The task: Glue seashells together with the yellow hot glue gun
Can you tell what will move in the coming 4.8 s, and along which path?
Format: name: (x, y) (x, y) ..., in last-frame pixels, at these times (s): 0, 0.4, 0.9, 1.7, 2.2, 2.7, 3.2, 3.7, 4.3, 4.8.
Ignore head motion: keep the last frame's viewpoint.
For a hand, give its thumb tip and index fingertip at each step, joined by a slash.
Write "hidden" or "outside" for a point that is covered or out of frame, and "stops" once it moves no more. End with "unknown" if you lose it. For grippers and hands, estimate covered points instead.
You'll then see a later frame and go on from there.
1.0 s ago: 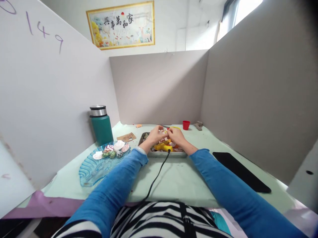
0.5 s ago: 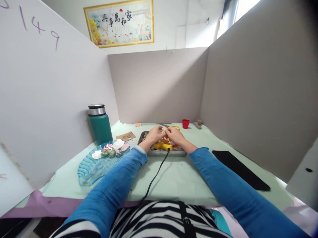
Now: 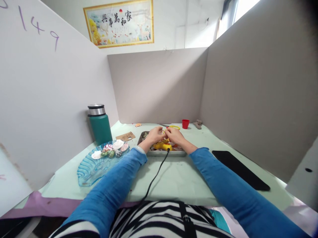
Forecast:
left hand: (166, 135)/(163, 129) (166, 135)/(164, 130) (166, 136)/(164, 130) (166, 137)/(165, 132) (166, 134)/(163, 129) (166, 137)/(165, 133) (166, 137)/(165, 132) (165, 137)/(167, 135) (165, 131)/(167, 134) (163, 134)/(165, 134)

